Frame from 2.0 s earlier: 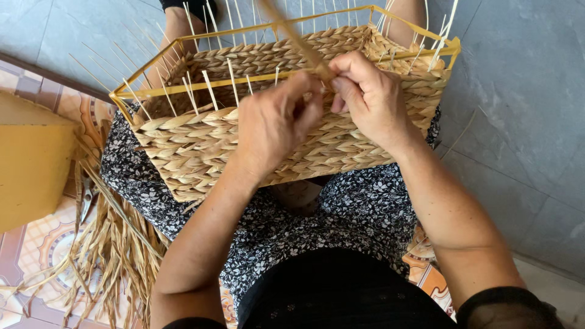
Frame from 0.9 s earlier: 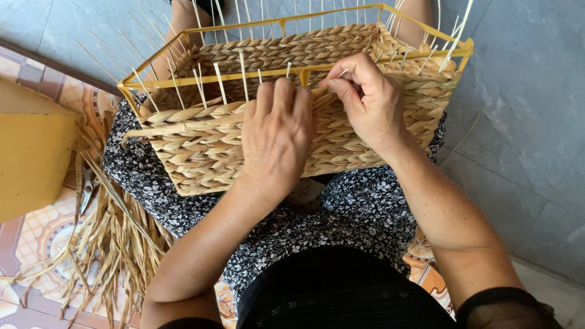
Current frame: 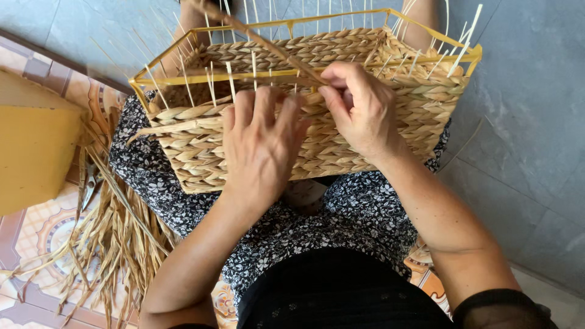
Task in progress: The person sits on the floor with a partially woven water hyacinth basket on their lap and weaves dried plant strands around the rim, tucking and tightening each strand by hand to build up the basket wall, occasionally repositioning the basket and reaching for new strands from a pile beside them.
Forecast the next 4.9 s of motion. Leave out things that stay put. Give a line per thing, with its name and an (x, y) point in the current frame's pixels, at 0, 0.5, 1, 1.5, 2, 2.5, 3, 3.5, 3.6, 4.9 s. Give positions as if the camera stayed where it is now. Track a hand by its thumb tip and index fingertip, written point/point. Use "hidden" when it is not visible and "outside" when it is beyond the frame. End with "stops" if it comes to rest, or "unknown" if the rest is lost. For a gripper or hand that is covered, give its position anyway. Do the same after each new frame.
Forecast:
woven water hyacinth basket with yellow frame: (303, 110) (304, 109) (305, 107) (306, 109) (308, 108) (307, 108) (301, 110) (300, 108) (299, 107) (326, 99)
dried water hyacinth weaving strand: (187, 126) (284, 62) hidden hidden hidden (297, 99) (285, 106) (224, 109) (225, 108) (241, 100)
long dried water hyacinth weaving strand: hidden hidden hidden hidden hidden (271, 167) (271, 167) (271, 167) (271, 167) (320, 97)
dried water hyacinth weaving strand: (261, 41) (293, 30) (346, 25) (342, 121) (382, 108) (352, 91) hidden hidden hidden hidden
left hand: (306, 118)/(294, 103) (307, 100)/(304, 86) (309, 79)/(308, 79) (311, 83)/(312, 77) (309, 80)/(306, 80) (294, 109)/(291, 111) (289, 115)/(283, 127) (177, 125)/(186, 124) (159, 132)/(168, 132) (311, 99)/(308, 93)
right hand: (324, 84)/(330, 75) (339, 102)/(325, 80) (331, 99)/(323, 86) (320, 72)/(326, 74) (321, 66)/(334, 67) (329, 78)/(334, 69) (478, 86)/(473, 77) (481, 85)/(477, 79) (491, 86)/(487, 80) (436, 69)/(428, 65)

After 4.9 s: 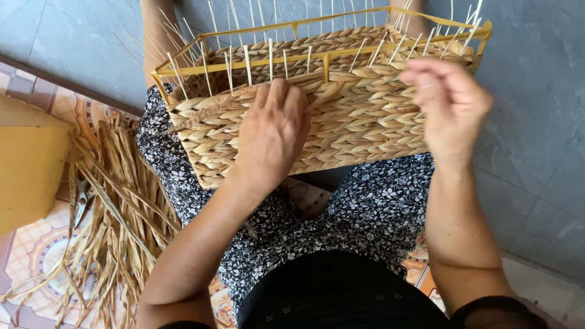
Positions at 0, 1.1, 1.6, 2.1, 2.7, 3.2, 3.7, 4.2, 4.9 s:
woven water hyacinth basket with yellow frame: (318, 102) (329, 102) (328, 100) (328, 100) (329, 100) (331, 99) (334, 99) (338, 97) (317, 105)
long dried water hyacinth weaving strand: (313, 102) (178, 48) (214, 104) (217, 113) (182, 128) (236, 117) (281, 108) (258, 131) (240, 136)
left hand: (303, 104)/(299, 98) (319, 62)/(318, 59) (291, 92)/(279, 73) (272, 100)/(256, 86) (289, 82)/(276, 75) (304, 70)/(298, 70) (279, 89)/(262, 71) (229, 98)/(227, 91) (234, 165)/(233, 165)
right hand: (424, 69)/(416, 65) (334, 62)/(335, 58) (322, 74)/(313, 70) (316, 66)/(323, 63) (296, 84)/(295, 74) (314, 63)/(313, 62) (311, 74)/(301, 70) (315, 60)/(314, 55) outside

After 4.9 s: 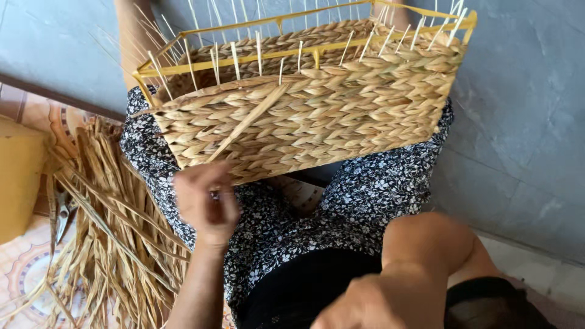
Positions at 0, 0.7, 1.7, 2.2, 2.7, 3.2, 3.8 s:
woven water hyacinth basket with yellow frame: (306, 101) (300, 101) (292, 101) (288, 102) (283, 100) (314, 97) (332, 87)
left hand: (225, 166)/(224, 166) (281, 167)/(284, 157) (274, 166)/(277, 157) (274, 162)/(275, 157) (271, 163)/(272, 156) (282, 161)/(282, 149) (217, 102)/(208, 96)
right hand: outside (344, 46)/(347, 26) (351, 22)/(351, 21) (346, 33)/(353, 34) (446, 26)/(442, 32) (337, 62)/(331, 58) (286, 19)/(283, 16)

